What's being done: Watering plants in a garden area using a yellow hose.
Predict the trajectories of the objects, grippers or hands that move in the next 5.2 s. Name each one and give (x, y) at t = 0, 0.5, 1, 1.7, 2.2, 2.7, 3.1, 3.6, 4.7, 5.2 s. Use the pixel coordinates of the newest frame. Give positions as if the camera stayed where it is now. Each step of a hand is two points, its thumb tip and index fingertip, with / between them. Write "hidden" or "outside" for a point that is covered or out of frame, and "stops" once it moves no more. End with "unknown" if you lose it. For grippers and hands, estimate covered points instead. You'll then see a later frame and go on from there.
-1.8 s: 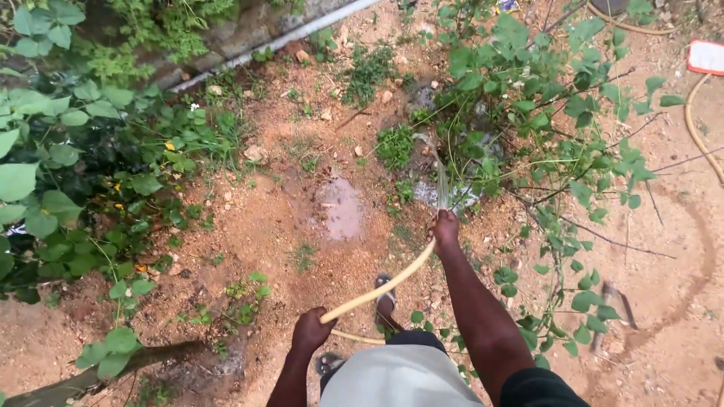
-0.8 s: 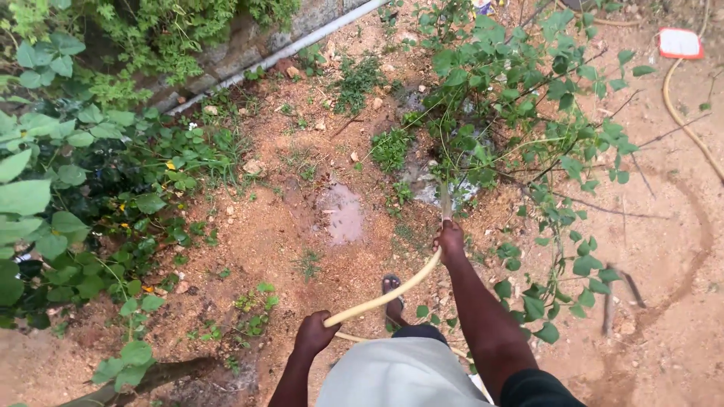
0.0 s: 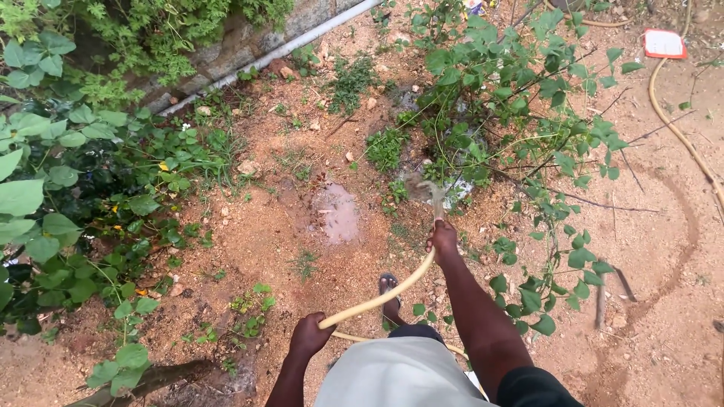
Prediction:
yellow garden hose: (386, 296) (377, 277) (371, 259) (361, 254) (339, 234) (330, 230) (334, 229) (336, 226) stops
left hand: (335, 326)/(329, 326) (335, 319)/(327, 323) (334, 306)/(325, 310) (330, 302)/(323, 309) (289, 270)/(283, 271) (287, 259)/(276, 268) (295, 262)/(285, 274) (298, 260)/(289, 277) stops
right hand: (439, 219)/(433, 225) (418, 188)/(412, 193) (400, 161)/(396, 170) (388, 160)/(383, 167) (389, 154)/(384, 162) (386, 150)/(380, 156) (385, 147)/(379, 155) (384, 144)/(379, 148) (387, 140)/(385, 145) (387, 141)/(385, 146)

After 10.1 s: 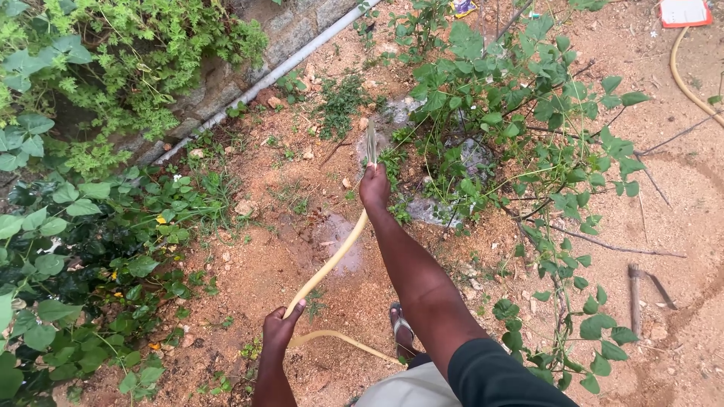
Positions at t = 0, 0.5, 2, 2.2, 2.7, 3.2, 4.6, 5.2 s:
yellow garden hose: (333, 261) (333, 261) (336, 260) (336, 261) (336, 260) (336, 259) (339, 259) (356, 280)
left hand: (303, 302)/(297, 320) (304, 302)/(300, 319) (306, 302)/(301, 320) (306, 303)/(301, 320) (307, 302)/(303, 319) (307, 302)/(304, 319) (310, 301)/(305, 317) (315, 311)/(307, 323)
right hand: (371, 166)/(371, 170) (371, 166)/(371, 170) (371, 165)/(371, 168) (371, 165)/(371, 168) (370, 163)/(371, 167) (370, 163)/(371, 166) (375, 165)/(374, 166) (408, 201)/(406, 205)

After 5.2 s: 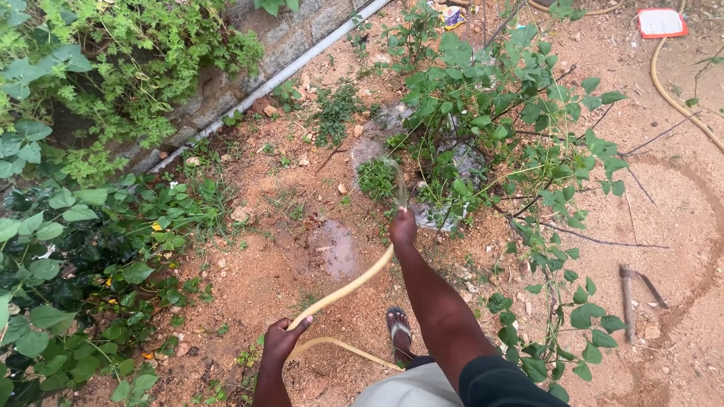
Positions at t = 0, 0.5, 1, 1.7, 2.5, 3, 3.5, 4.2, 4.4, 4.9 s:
yellow garden hose: (351, 287) (361, 299) (364, 300) (360, 296) (360, 305) (361, 304) (362, 310) stops
left hand: (310, 320)/(302, 332) (322, 326)/(311, 339) (325, 325)/(313, 340) (315, 318)/(305, 327) (318, 330)/(309, 336) (317, 330)/(307, 336) (321, 336)/(310, 344) stops
right hand: (401, 209)/(400, 213) (419, 225)/(416, 231) (422, 226)/(420, 233) (424, 230)/(420, 236) (421, 231)/(416, 235) (422, 231)/(419, 233) (421, 234)/(418, 237) stops

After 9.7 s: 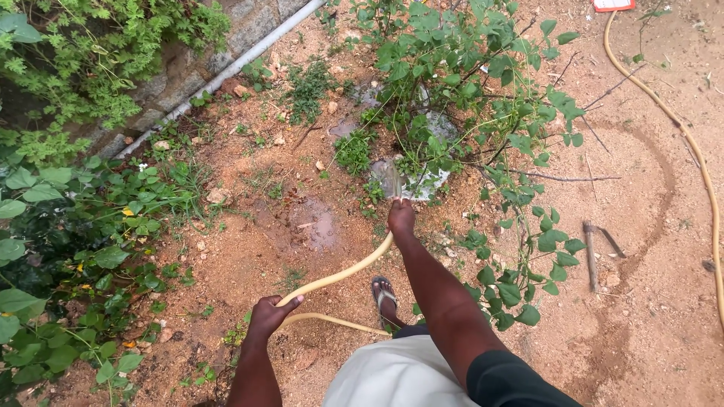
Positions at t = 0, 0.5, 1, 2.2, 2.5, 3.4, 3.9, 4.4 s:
yellow garden hose: (342, 275) (342, 275) (342, 277) (344, 277) (343, 280) (306, 316) (297, 313) (295, 316)
left hand: (302, 300)/(289, 305) (303, 301)/(292, 306) (302, 302)/(291, 308) (303, 303)/(288, 308) (303, 307)/(292, 316) (288, 364)/(279, 378) (289, 366)/(286, 375) (290, 368)/(286, 382)
right hand: (397, 199)/(395, 202) (397, 200)/(395, 203) (396, 202)/(396, 203) (397, 203)/(399, 203) (393, 200)/(389, 208) (293, 222)/(296, 230) (266, 221)/(269, 226) (259, 225)/(265, 232)

